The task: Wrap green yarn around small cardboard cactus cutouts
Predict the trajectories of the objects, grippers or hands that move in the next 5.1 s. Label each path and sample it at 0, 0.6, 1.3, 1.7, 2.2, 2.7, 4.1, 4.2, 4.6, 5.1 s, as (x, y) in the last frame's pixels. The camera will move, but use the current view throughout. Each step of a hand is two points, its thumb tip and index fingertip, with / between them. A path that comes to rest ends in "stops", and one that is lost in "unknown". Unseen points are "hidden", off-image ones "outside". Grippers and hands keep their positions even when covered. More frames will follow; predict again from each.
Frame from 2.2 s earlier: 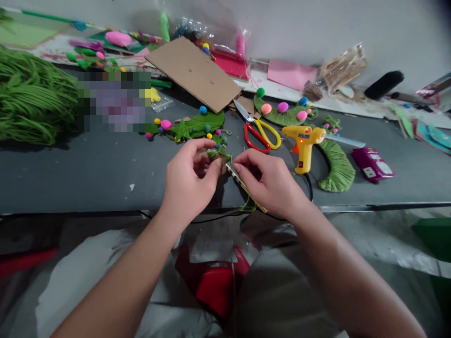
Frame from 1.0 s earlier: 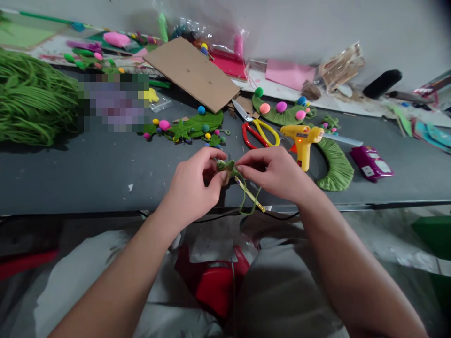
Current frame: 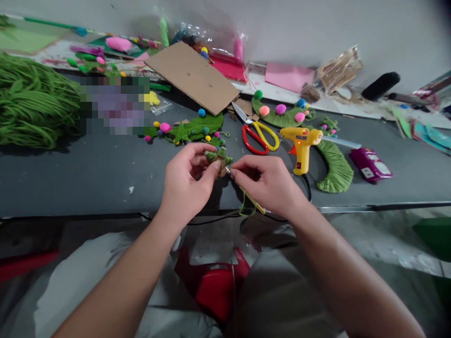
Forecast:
small cardboard cutout wrapped in green yarn: (220, 162) (220, 165) (224, 169) (222, 170) (222, 173) (224, 176) (217, 173) (215, 167) (222, 137) (213, 133)
left hand: (224, 164)/(218, 152) (222, 165)/(215, 152) (222, 170)/(220, 155) (218, 170)/(222, 156) (219, 172)/(228, 162) (223, 176)/(232, 174) (216, 171)/(215, 175) (213, 166)/(212, 170) (219, 136)/(219, 137) (204, 135)/(207, 133)
right hand: (235, 173)/(230, 178) (231, 171)/(229, 174) (241, 170)/(241, 160) (233, 175)/(226, 160) (235, 169)/(228, 162) (236, 176)/(226, 170) (217, 169)/(218, 172) (212, 166)/(217, 168) (234, 137)/(231, 144) (259, 140)/(257, 130)

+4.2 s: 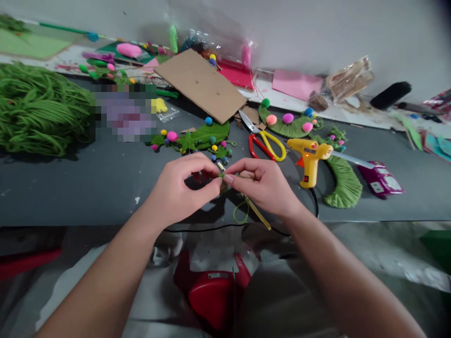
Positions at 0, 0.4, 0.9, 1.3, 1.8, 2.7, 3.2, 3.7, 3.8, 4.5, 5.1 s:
small cardboard cutout wrapped in green yarn: (223, 181) (231, 150) (221, 145) (220, 143) (211, 129) (213, 131) (213, 131) (211, 131) (211, 130) (224, 137) (243, 154)
scissors with red and yellow handles: (258, 136) (258, 136) (258, 137) (265, 139) (260, 152) (249, 186) (249, 182) (273, 159) (268, 157) (256, 158) (255, 156)
left hand: (221, 180)/(220, 184) (227, 149)/(227, 150) (212, 146)/(215, 145) (210, 146)/(216, 140) (205, 136)/(212, 129) (208, 137)/(212, 132) (208, 138)/(215, 133) (204, 135)/(210, 129) (203, 134)/(208, 128) (213, 141)/(217, 139) (237, 155)/(243, 153)
right hand: (221, 182)/(225, 182) (243, 150)/(239, 156) (266, 150)/(264, 140) (268, 155)/(272, 149) unknown

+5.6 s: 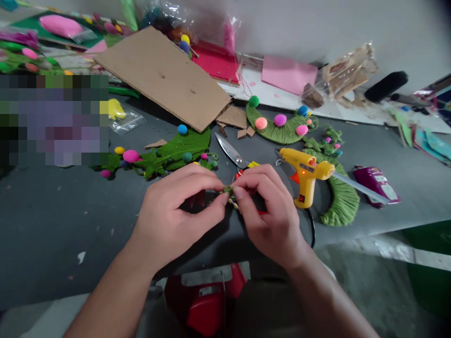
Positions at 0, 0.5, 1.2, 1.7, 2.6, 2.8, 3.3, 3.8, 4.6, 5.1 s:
small cardboard cutout wrapped in green yarn: (228, 192) (229, 199) (230, 199) (229, 203) (239, 195) (244, 197) (243, 190) (231, 183) stops
yellow hot glue gun: (307, 170) (307, 170) (307, 170) (307, 170) (307, 170) (307, 170) (315, 171) (315, 198) (318, 217) (317, 216)
left hand: (222, 194)/(225, 194) (222, 200)/(224, 199) (224, 197)/(227, 198) (223, 200)/(228, 203) (227, 194)/(232, 193) (233, 196)/(238, 197) (234, 189)/(237, 189) (224, 177)/(225, 176) (225, 181)/(232, 178) (227, 181)/(232, 178)
right hand: (239, 190)/(234, 193) (238, 195)/(237, 197) (238, 195)/(238, 200) (238, 195)/(237, 199) (281, 187)/(278, 210) (295, 201)/(291, 211) (294, 184)/(294, 184) (290, 203)/(281, 204) (292, 222)/(280, 239) (288, 224)/(281, 244)

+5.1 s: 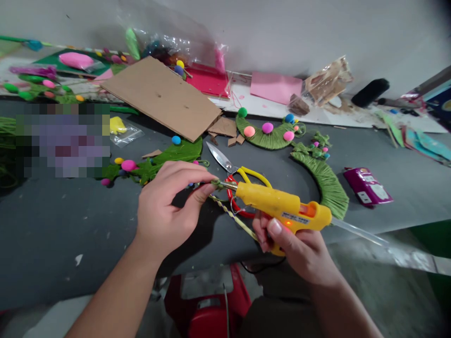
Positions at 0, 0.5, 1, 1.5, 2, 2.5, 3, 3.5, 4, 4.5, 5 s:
yellow hot glue gun: (284, 210) (283, 210) (281, 210) (315, 180) (295, 181) (298, 184) stops
left hand: (211, 184)/(215, 181) (211, 184)/(215, 182) (207, 183)/(213, 180) (208, 182)/(213, 180) (208, 184)/(212, 182) (208, 185)/(213, 182) (212, 186)/(218, 182) (204, 190)/(211, 183) (200, 190)/(207, 182) (202, 191)/(212, 184) (199, 194)/(213, 185)
right hand: (266, 221)/(265, 243) (267, 222)/(265, 245) (264, 221)/(263, 242) (290, 182)/(288, 183) (280, 187)/(288, 188) (292, 230)/(303, 224) (226, 188)/(220, 212) (214, 188)/(210, 223) (212, 189)/(207, 224) (216, 187)/(211, 223) (222, 188)/(211, 223)

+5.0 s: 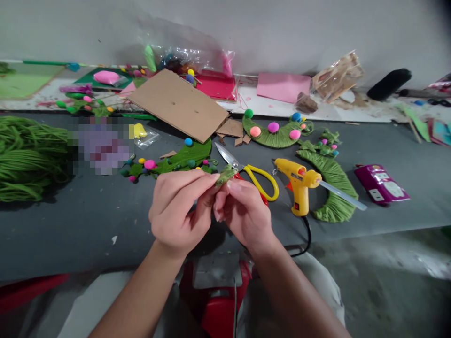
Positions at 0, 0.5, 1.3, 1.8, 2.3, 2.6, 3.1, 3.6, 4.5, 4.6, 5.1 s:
small cardboard cutout wrapped in green yarn: (225, 176) (227, 177) (227, 178) (228, 178) (228, 178) (229, 178) (227, 178) (202, 167) (210, 173) (213, 176) (223, 182)
left hand: (208, 187)/(220, 178) (210, 188)/(221, 181) (210, 188)/(221, 181) (209, 189)/(221, 183) (210, 188)/(220, 182) (210, 189)/(222, 183) (208, 187)/(220, 183) (189, 177)/(193, 167) (197, 182)/(202, 177) (199, 183)/(206, 178) (204, 190)/(217, 185)
right hand: (228, 181)/(219, 210) (225, 182)/(221, 213) (229, 184)/(221, 213) (227, 185)/(221, 213) (226, 190)/(221, 212) (228, 184)/(222, 214) (234, 186)/(222, 214) (238, 201)/(235, 208) (218, 194)/(217, 203) (220, 190)/(219, 209) (222, 189)/(214, 215)

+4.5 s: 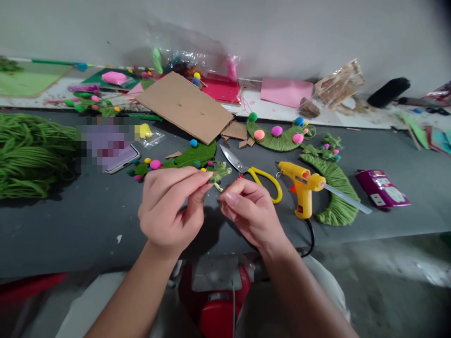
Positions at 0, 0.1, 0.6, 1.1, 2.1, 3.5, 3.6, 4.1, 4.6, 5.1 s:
small cardboard cutout wrapped in green yarn: (219, 174) (222, 177) (232, 182) (236, 187) (237, 188) (225, 189) (224, 191) (228, 194) (227, 191) (217, 174)
left hand: (205, 182)/(212, 177) (207, 184)/(216, 179) (212, 190)/(227, 185) (211, 193)/(231, 189) (214, 195)/(233, 191) unknown
right hand: (226, 194)/(225, 203) (228, 190)/(227, 209) (231, 190)/(222, 215) (236, 192)/(224, 221) (239, 195)/(227, 222) (235, 192)/(242, 211) (234, 195)/(242, 213) (242, 188)/(241, 208) (241, 186)/(241, 202) (235, 187)/(232, 188)

